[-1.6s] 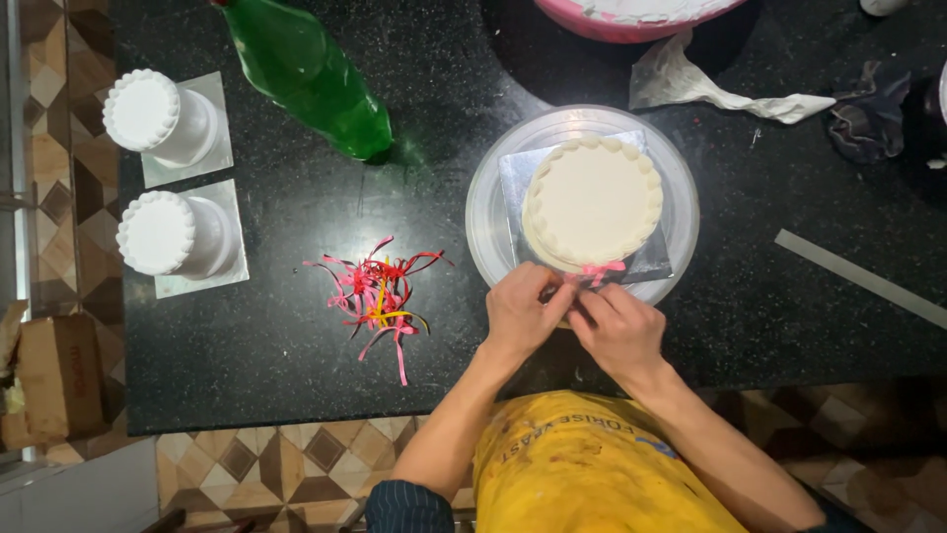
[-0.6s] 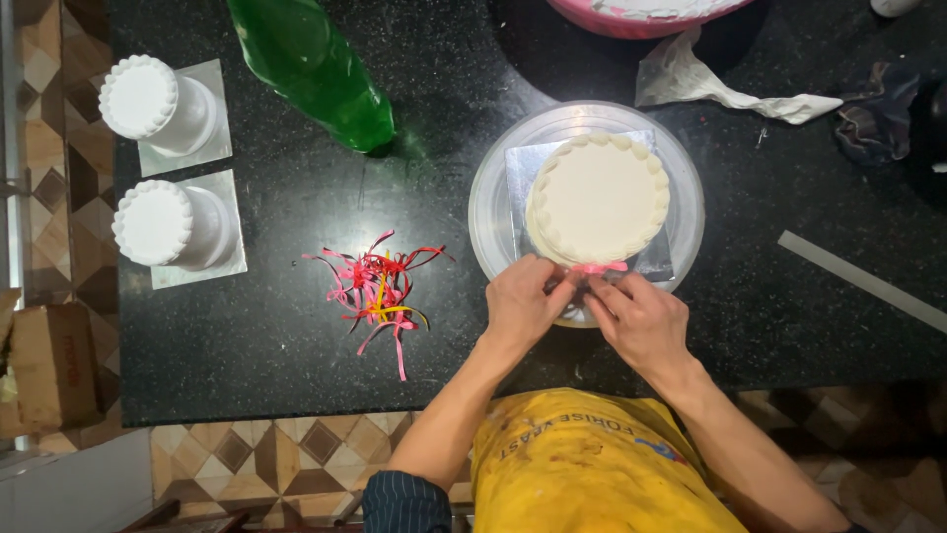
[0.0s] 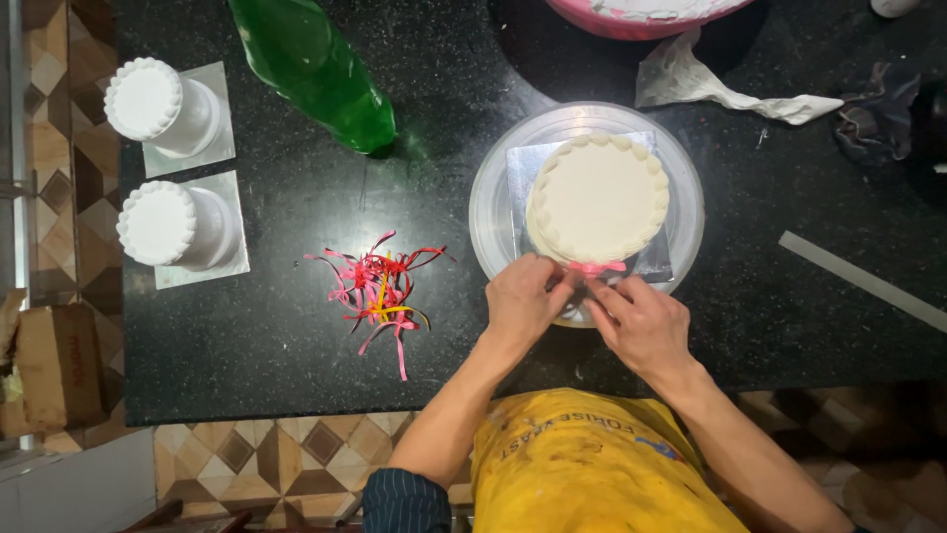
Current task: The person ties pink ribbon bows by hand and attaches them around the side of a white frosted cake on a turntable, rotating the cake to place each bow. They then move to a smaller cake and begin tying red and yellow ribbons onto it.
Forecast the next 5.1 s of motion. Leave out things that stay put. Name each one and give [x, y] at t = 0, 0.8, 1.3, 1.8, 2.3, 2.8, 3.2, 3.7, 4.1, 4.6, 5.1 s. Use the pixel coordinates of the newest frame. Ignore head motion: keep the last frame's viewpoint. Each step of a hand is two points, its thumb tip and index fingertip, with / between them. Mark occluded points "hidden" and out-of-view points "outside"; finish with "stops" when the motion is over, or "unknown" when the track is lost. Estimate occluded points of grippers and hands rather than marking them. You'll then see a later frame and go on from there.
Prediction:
pink ribbon bow: [398, 326] [398, 326] [380, 342] [382, 359] [447, 407] [504, 377] [525, 381] [544, 361] [539, 365] [565, 371] [655, 323]
left hand: [577, 274]/[556, 279] [566, 279]/[548, 283] [398, 339]/[389, 337] [376, 379]/[375, 380] [462, 410]/[471, 414] [478, 380]/[486, 360] [521, 381]/[521, 374] [537, 371]/[538, 365] [547, 382]/[542, 367] [560, 377]/[566, 369] [517, 311]/[526, 300]
right hand: [588, 305]/[591, 283] [598, 295]/[600, 283] [593, 366]/[592, 352] [516, 380]/[510, 369] [485, 409]/[463, 365] [525, 383]/[520, 370] [545, 376]/[536, 352] [563, 371]/[556, 339] [555, 381]/[554, 367] [580, 375]/[576, 357] [664, 331]/[662, 321]

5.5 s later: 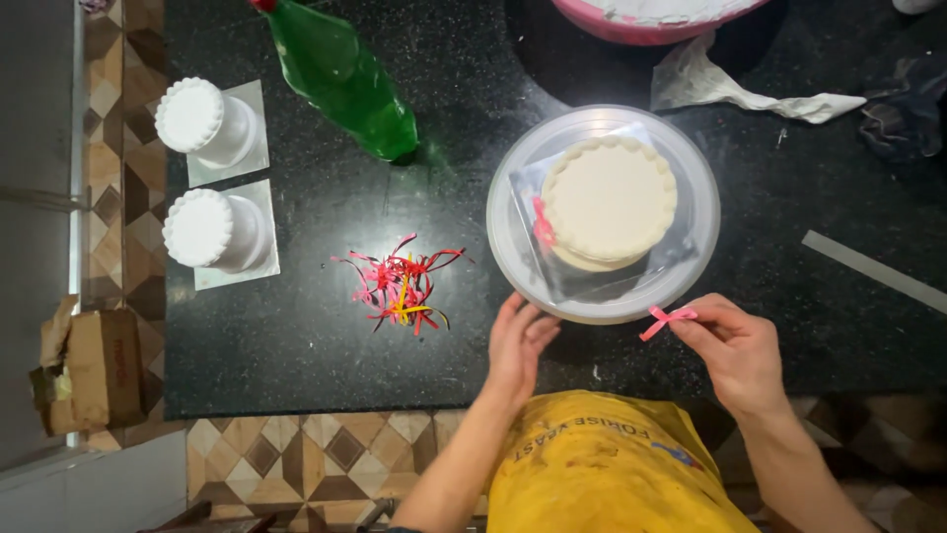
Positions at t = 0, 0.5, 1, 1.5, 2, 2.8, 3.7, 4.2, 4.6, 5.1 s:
pink ribbon bow: [666, 318] [648, 313] [621, 288] [620, 272] stops
left hand: [522, 303]/[522, 285] [519, 303]/[505, 282] [612, 301]/[604, 292] [607, 291]/[597, 282] [601, 292]/[586, 274] [595, 297]/[579, 282] stops
right hand: [677, 326]/[676, 319] [658, 317]/[657, 309] [630, 294]/[629, 286] [628, 277]/[630, 268] [640, 276]/[652, 273] [643, 281]/[648, 274] [634, 284]/[642, 279] [630, 279]/[639, 274] stops

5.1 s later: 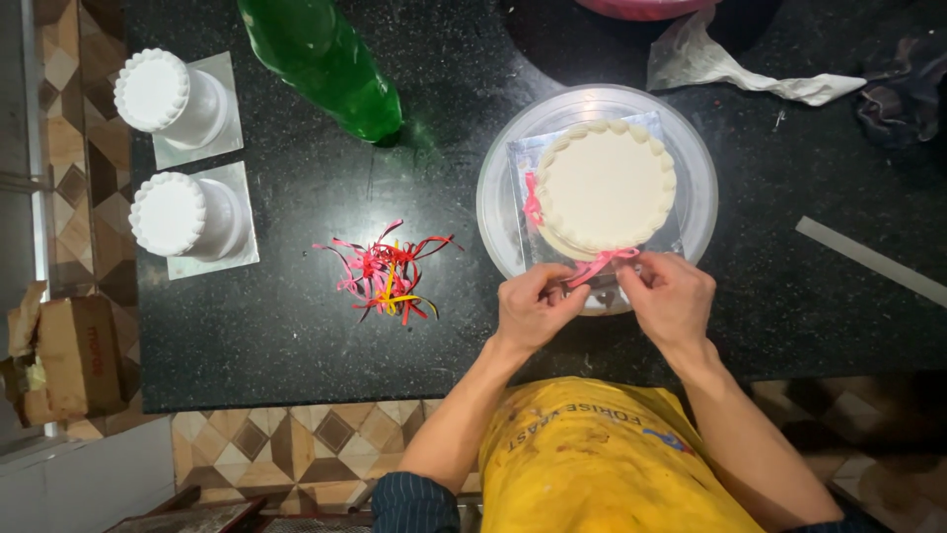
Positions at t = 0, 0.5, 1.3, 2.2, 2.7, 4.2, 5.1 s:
pink ribbon bow: [608, 259] [612, 260] [607, 260] [602, 262] [603, 262] [599, 262] [582, 272]
left hand: [583, 287]/[569, 274] [584, 287]/[569, 274] [584, 290]/[567, 277] [581, 273]/[569, 276] [582, 271]/[570, 272] [569, 266]/[555, 269] [393, 267]/[385, 262]
right hand: [624, 265]/[633, 256] [624, 264]/[636, 260] [630, 262]/[637, 257] [577, 294]/[587, 294] [600, 278]/[610, 279] [631, 266]/[648, 258] [636, 298]/[656, 309]

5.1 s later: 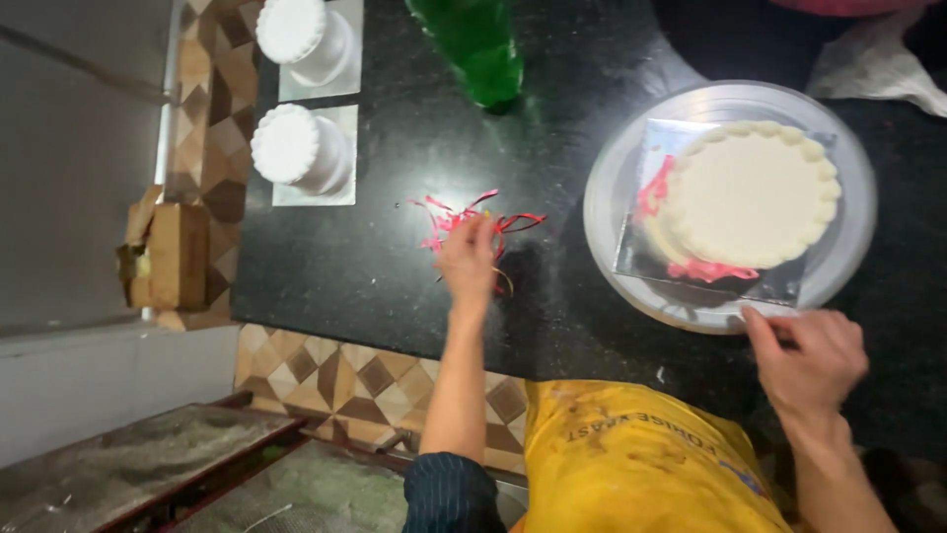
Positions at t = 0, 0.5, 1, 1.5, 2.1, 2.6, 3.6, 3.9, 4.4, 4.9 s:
pink ribbon bow: [445, 219] [452, 221] [451, 212] [606, 335] [627, 339] [621, 343] [647, 349] [653, 345] [650, 345] [663, 326]
left hand: [493, 225]/[486, 220] [428, 213]/[431, 192] [431, 234]/[429, 238] [581, 347]/[589, 357] [617, 344]/[620, 333] [610, 333]/[614, 332] [652, 380]/[641, 330] [659, 359]/[655, 347] [646, 348]/[641, 345] [641, 330]/[644, 318]
right hand: [748, 312]/[768, 329] [711, 325]/[725, 338] [658, 351]/[670, 345] [603, 356]/[597, 340] [632, 353]/[630, 340] [635, 356]/[629, 351] [672, 352]/[670, 347] [677, 348]/[673, 346] [677, 350]/[682, 351] [685, 350]/[688, 336]

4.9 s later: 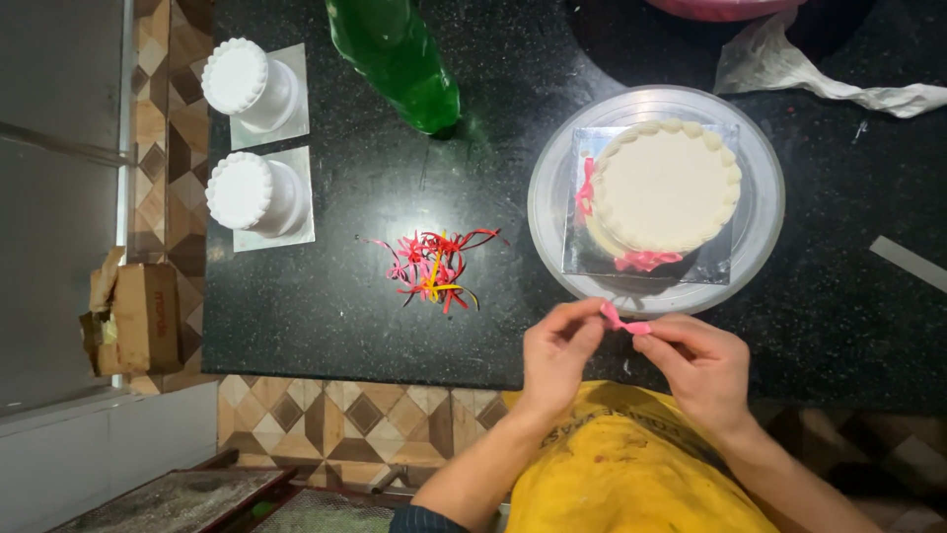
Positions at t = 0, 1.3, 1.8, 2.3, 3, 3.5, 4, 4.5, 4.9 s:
pink ribbon bow: [623, 321] [655, 356] [664, 361] [666, 379] [648, 356] [666, 341] [693, 331] [734, 320] [719, 312]
left hand: [599, 328]/[600, 316] [638, 357]/[637, 348] [650, 363]/[646, 347] [666, 385]/[660, 368] [641, 347]/[644, 340] [645, 355]/[650, 339] [629, 344]/[631, 341] [548, 275]/[551, 256] [559, 276]/[560, 260]
right hand: [641, 341]/[641, 328] [639, 375]/[647, 346] [632, 386]/[638, 347] [653, 384]/[649, 372] [643, 385]/[650, 351] [673, 353]/[666, 344] [700, 340]/[696, 334] [738, 332]/[736, 323] [722, 317]/[716, 309]

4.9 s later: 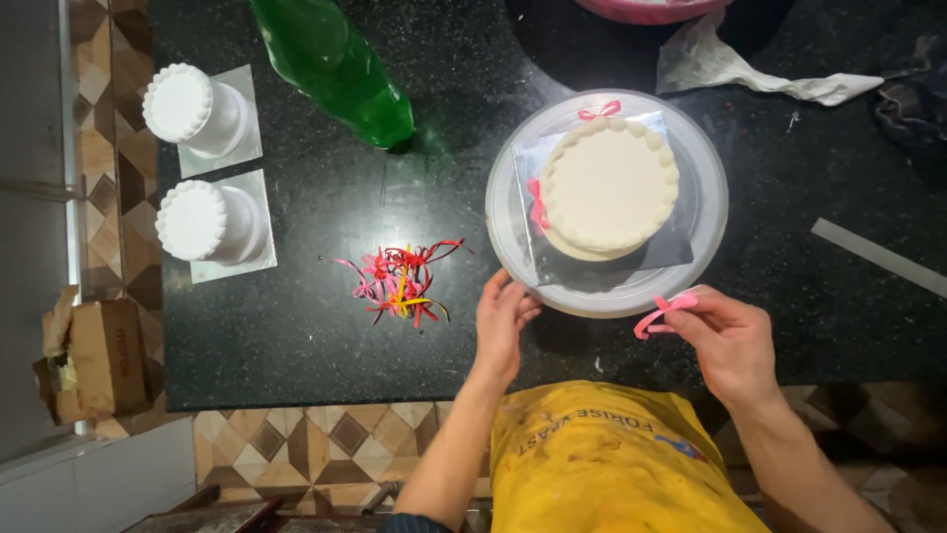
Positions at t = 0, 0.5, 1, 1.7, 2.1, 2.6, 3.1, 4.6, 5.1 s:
pink ribbon bow: [667, 308] [621, 287] [615, 260] [610, 257] [613, 257] stops
left hand: [517, 285]/[517, 269] [607, 308]/[588, 294] [595, 278]/[588, 273] [594, 279]/[583, 267] [587, 279]/[577, 273] [592, 277]/[584, 273] [595, 276]/[585, 271] [590, 267]/[570, 277] [587, 273]/[569, 276]
right hand: [670, 312]/[664, 306] [629, 294]/[628, 285] [617, 268]/[620, 258] [629, 262]/[640, 256] [636, 277]/[649, 270] [629, 268]/[635, 260] [630, 268]/[631, 262] [614, 269]/[633, 267] [608, 270]/[633, 269]

